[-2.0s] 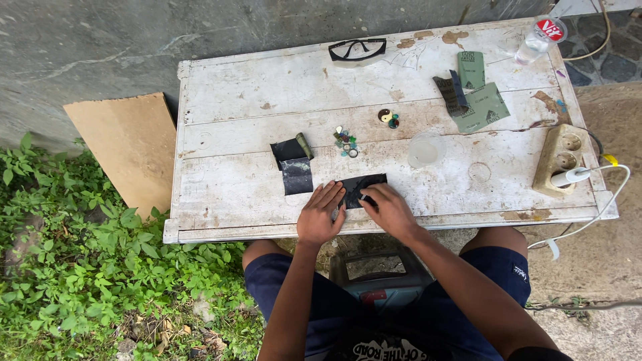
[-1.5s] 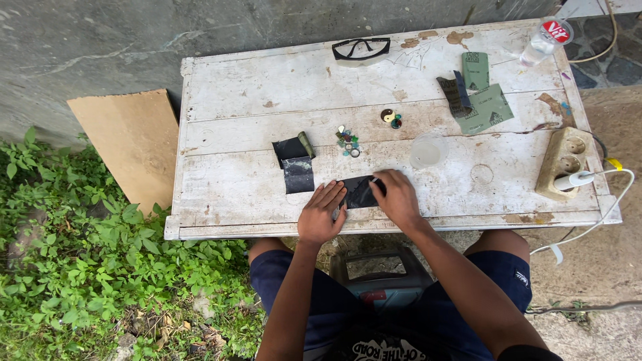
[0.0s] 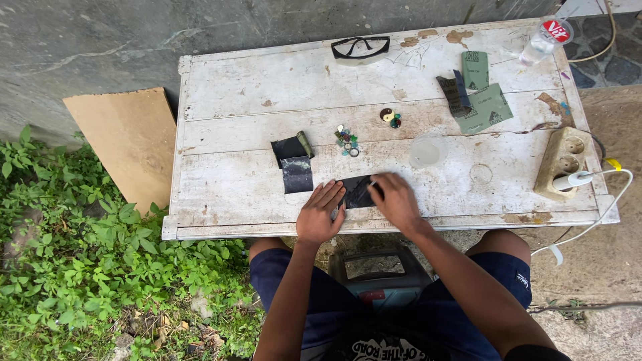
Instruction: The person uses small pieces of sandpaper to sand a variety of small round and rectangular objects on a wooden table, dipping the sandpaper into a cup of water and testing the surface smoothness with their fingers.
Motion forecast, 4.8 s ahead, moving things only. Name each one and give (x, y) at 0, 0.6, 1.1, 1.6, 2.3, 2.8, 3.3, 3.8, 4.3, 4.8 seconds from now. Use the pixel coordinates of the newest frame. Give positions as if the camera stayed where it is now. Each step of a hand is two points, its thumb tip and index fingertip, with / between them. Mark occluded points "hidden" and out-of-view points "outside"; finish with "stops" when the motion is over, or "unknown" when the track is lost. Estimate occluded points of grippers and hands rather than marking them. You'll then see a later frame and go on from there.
right hand: (368, 188)/(369, 179) (370, 189)/(370, 180) (372, 191)/(372, 186) (379, 183)/(377, 174) (366, 201)/(362, 189) (369, 196)/(369, 184) (372, 185)/(374, 172) (369, 189)/(369, 177) (357, 199)/(354, 187) (362, 185)/(362, 174)

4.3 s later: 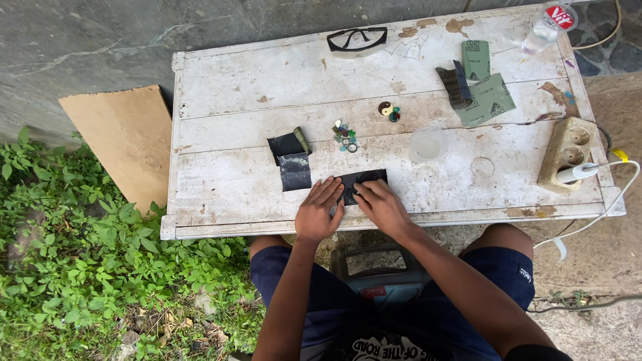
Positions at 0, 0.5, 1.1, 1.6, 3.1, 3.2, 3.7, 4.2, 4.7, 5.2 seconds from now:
small blue stone: hidden hidden hidden hidden hidden hidden (386, 181) (382, 221) (383, 220) (395, 212)
right hand: (357, 195)/(353, 183) (361, 181)/(361, 170) (363, 183)/(365, 172) (366, 192)/(367, 181) (364, 194)/(362, 183) (373, 183)/(373, 174) (392, 180)/(384, 177) (385, 223)/(382, 213) (379, 232)/(386, 215) (399, 221)/(394, 200)

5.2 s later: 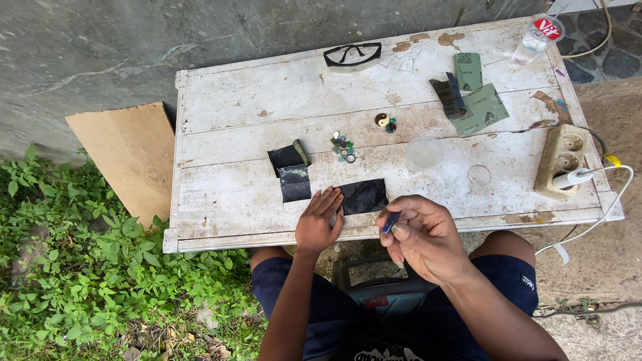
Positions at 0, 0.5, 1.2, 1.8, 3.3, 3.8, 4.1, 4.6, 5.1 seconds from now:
small blue stone: (390, 222) (391, 232) (393, 231) (396, 220) (398, 174) (370, 195) hidden hidden hidden
right hand: (395, 230)/(389, 210) (398, 234)/(389, 222) (397, 230)/(395, 218) (401, 221)/(387, 214) (404, 174)/(398, 172) (371, 198)/(366, 190) (369, 194)/(363, 184) (368, 195)/(364, 180) (368, 202)/(365, 190)

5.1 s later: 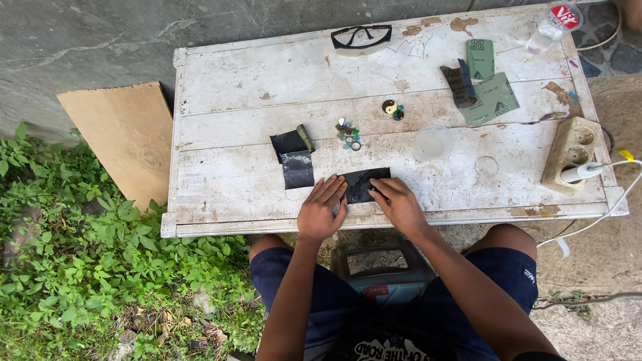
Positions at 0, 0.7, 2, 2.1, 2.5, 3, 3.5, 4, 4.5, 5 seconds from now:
right hand: (373, 191)/(370, 178) (370, 191)/(369, 179) (366, 197)/(366, 185) (376, 183)/(378, 172) (377, 182)/(380, 170) (367, 197)/(365, 184) (381, 180)/(381, 170) (377, 187)/(377, 176) (371, 191)/(372, 180) (378, 183)/(379, 171)

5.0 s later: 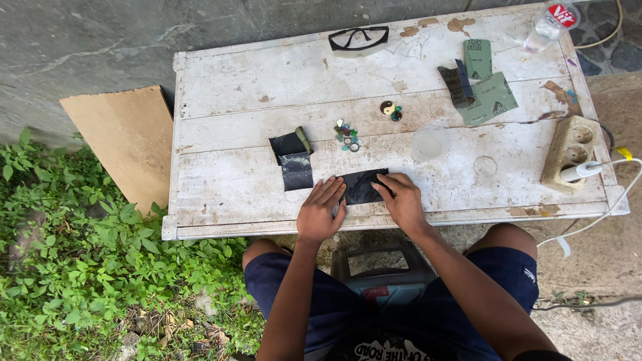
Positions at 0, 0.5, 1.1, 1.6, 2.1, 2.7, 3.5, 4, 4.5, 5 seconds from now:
right hand: (377, 184)/(377, 172) (369, 194)/(369, 182) (375, 179)/(377, 173) (382, 171)/(377, 182) (380, 175)/(379, 185) (375, 181)/(375, 173) (374, 183)/(372, 177) (371, 184)/(372, 177) (365, 191)/(364, 182) (369, 183)/(369, 175)

